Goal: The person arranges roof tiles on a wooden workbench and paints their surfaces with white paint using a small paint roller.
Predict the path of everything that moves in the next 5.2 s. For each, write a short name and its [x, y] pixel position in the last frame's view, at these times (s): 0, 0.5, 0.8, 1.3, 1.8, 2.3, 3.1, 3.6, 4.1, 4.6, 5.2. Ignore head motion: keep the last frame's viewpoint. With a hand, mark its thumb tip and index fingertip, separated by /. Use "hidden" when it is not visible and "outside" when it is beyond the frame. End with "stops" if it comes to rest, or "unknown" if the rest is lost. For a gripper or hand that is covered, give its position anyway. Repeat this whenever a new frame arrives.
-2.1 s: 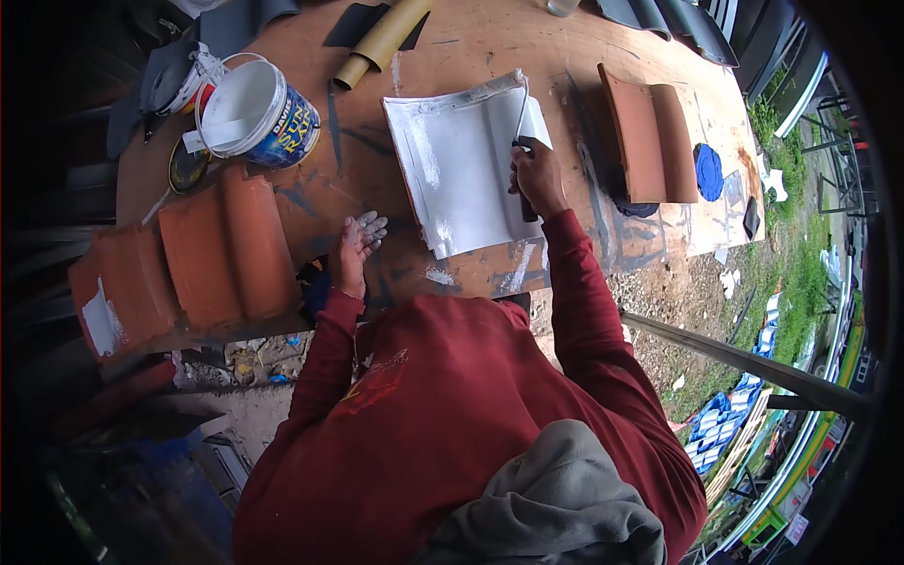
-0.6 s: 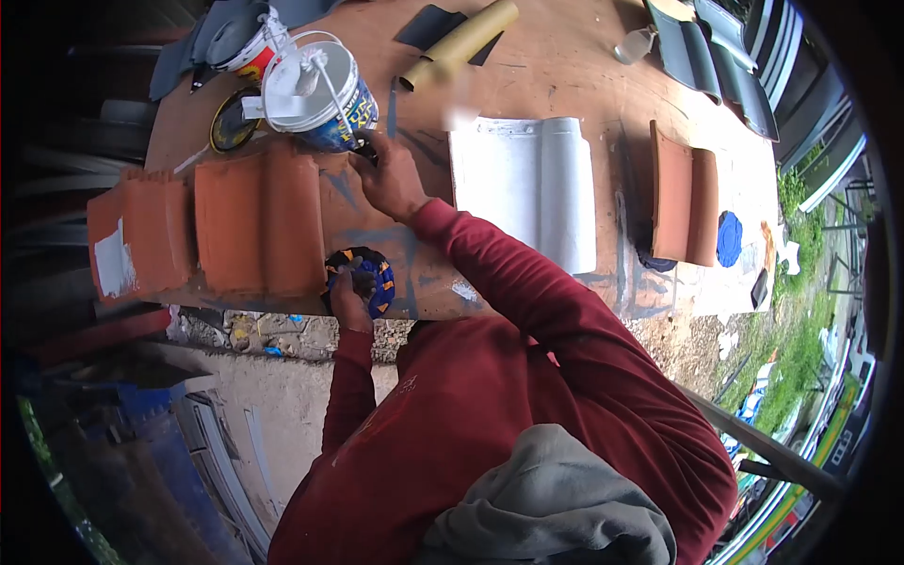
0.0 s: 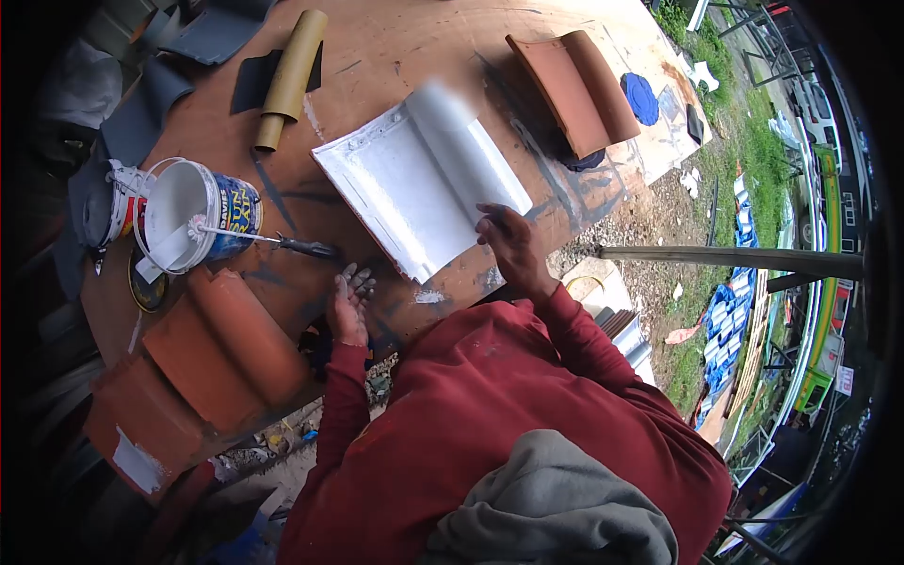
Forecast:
fully white-painted roof tile: [421, 178] [421, 178] [421, 178] [421, 178] [424, 179] [484, 141] [665, 87] [660, 59] stops
curved terracotta roof tile: [573, 90] [573, 90] [573, 90] [573, 90] [573, 90] [573, 90] [573, 90] [573, 90] [572, 86] [569, 93] [472, 166]
left hand: [334, 274]/[351, 264] [338, 245]/[350, 240] [366, 277]/[362, 274] [391, 291]/[393, 285] [397, 284]/[391, 273] [435, 262]/[428, 250] [654, 115]/[652, 109] [659, 88]/[654, 85] [554, 97]/[536, 94] [543, 129]/[535, 123] [427, 217]/[395, 216]
right hand: [481, 226]/[479, 209] [527, 135]/[514, 150] [502, 93]/[489, 107] [466, 64]/[459, 88] [463, 63]/[457, 91] [557, 32]/[528, 51] [692, 46]/[684, 48] [688, 13]/[680, 16] [629, 94]/[625, 90] [626, 85]/[625, 93] [539, 145]/[546, 145]

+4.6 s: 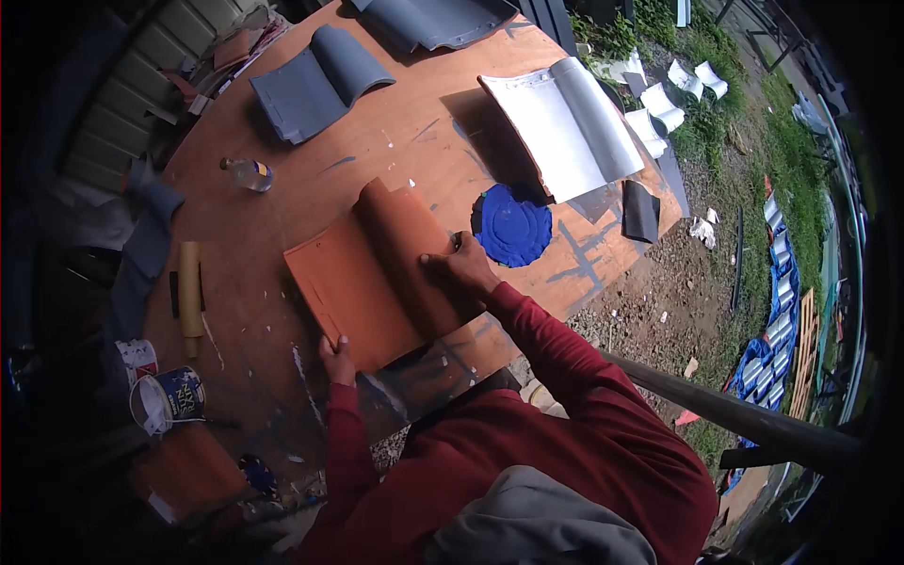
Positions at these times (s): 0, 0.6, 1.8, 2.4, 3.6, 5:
small paint roller with black handle: [191, 421] [191, 421] [140, 412] [136, 405] [165, 436] [251, 400]
curved terracotta roof tile: [381, 274] [301, 373] [285, 383] stops
left hand: [344, 337]/[340, 329] [279, 411]/[267, 405] [252, 471]/[241, 465] stops
right hand: [425, 257]/[449, 252] [321, 370]/[345, 357] [139, 408]/[139, 401] [122, 397]/[122, 394] [185, 444]/[187, 448] [280, 396]/[284, 390]

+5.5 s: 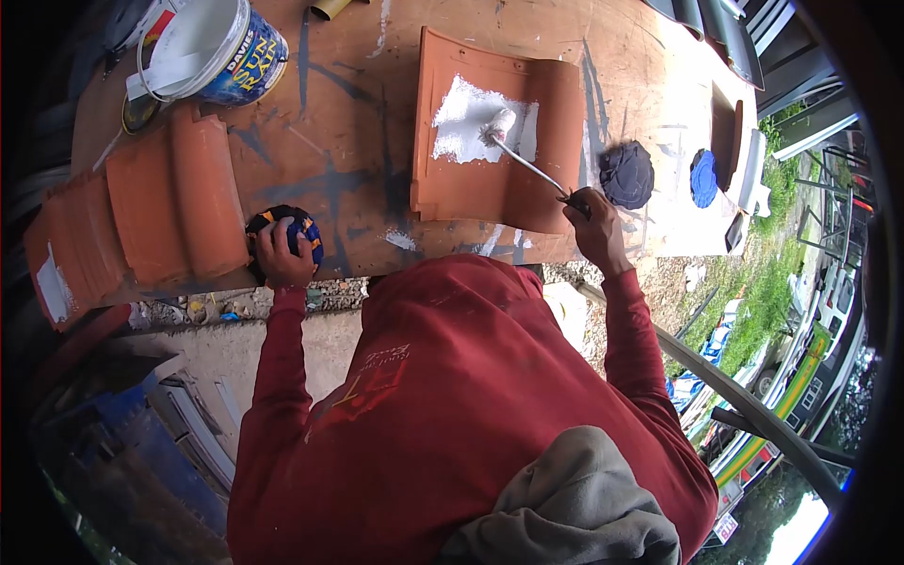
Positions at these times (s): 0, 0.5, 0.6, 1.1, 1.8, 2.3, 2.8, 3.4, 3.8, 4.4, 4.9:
small paint roller with black handle: [531, 167] [529, 98] [510, 84] [523, 92] [544, 83] [539, 97] [540, 194] [499, 195] [557, 183] [561, 182] [504, 190]
right hand: [571, 206]/[576, 199] [583, 105]/[582, 100] [570, 92]/[566, 86] [580, 86]/[577, 81] [597, 83]/[597, 80] [589, 104]/[585, 99] [591, 201]/[588, 195] [556, 197]/[552, 191] [602, 226]/[599, 219] [604, 213]/[601, 206] [556, 218]/[550, 210]

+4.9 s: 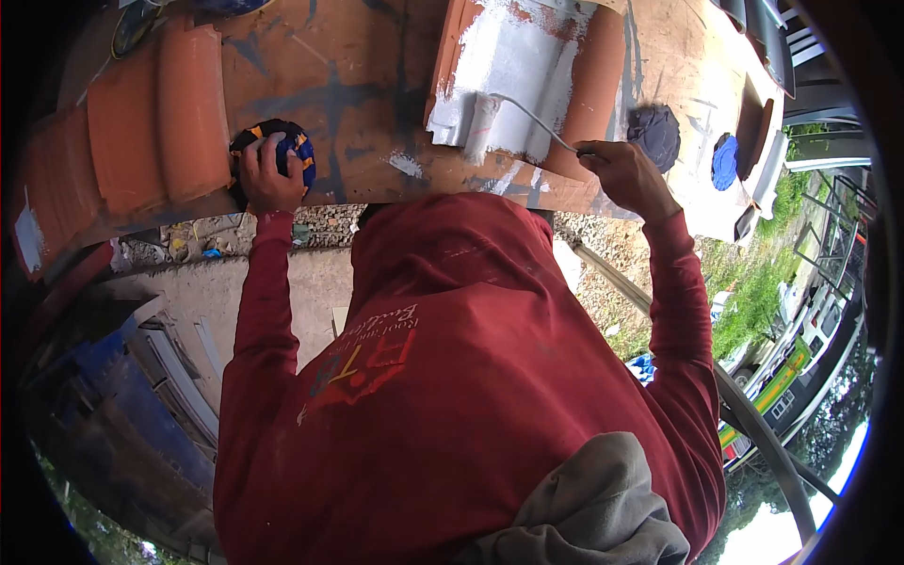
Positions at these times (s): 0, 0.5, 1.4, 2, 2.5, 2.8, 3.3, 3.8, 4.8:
small paint roller with black handle: [534, 120] [493, 118] [522, 106] [525, 84] [511, 92] [514, 83] [529, 69] [525, 68] [609, 138]
right hand: [589, 160]/[583, 151] [554, 163]/[546, 153] [568, 152]/[561, 143] [577, 111]/[570, 107] [570, 128]/[562, 122] [574, 118]/[567, 115] [576, 97]/[571, 96] [577, 98]/[568, 95] [647, 195]/[640, 186]

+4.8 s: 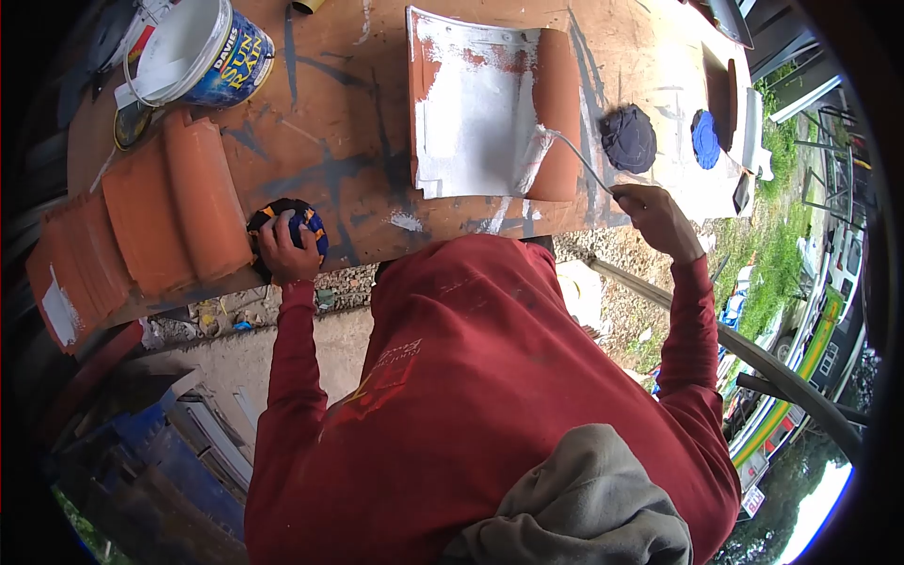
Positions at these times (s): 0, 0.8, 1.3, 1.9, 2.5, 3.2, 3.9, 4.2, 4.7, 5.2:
small paint roller with black handle: [578, 155] [494, 75] [494, 100] [494, 92] [493, 91] [501, 151] [483, 76] [501, 122] [521, 77] [466, 31]
right hand: [624, 199]/[617, 192] [545, 86]/[555, 97] [538, 113]/[539, 115] [538, 104]/[556, 117] [539, 105]/[543, 107] [527, 211]/[528, 191] [484, 114]/[473, 111] [512, 167]/[503, 160] [577, 73]/[575, 63] outside

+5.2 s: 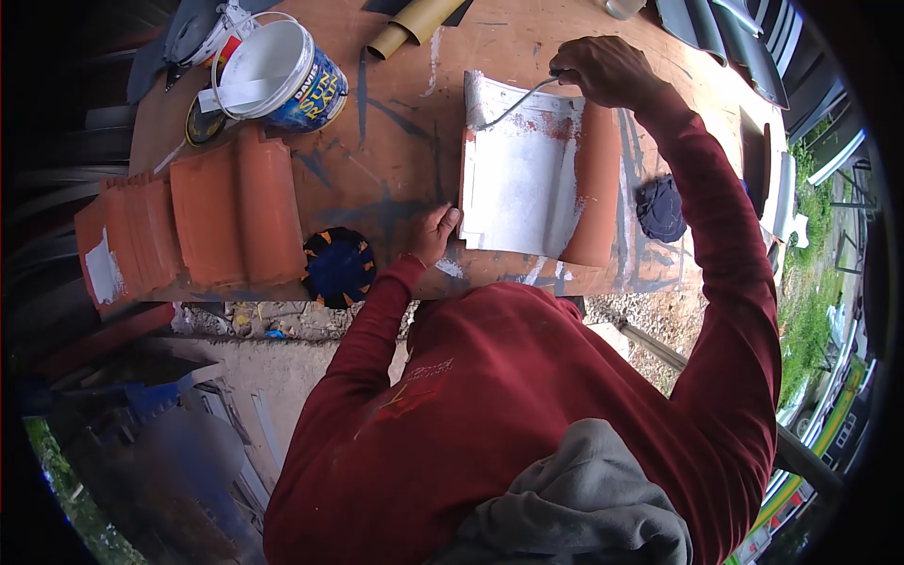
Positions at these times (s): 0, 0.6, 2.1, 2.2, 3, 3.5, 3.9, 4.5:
small paint roller with black handle: [518, 102] [527, 105] [512, 180] [512, 175] [593, 144] [545, 132] [590, 125] [544, 109]
right hand: [570, 72]/[566, 71] [575, 73]/[574, 74] [538, 206]/[515, 213] [538, 203]/[514, 209] [626, 159]/[628, 163] [586, 149]/[584, 150] [627, 130]/[631, 134] [586, 115]/[596, 123]

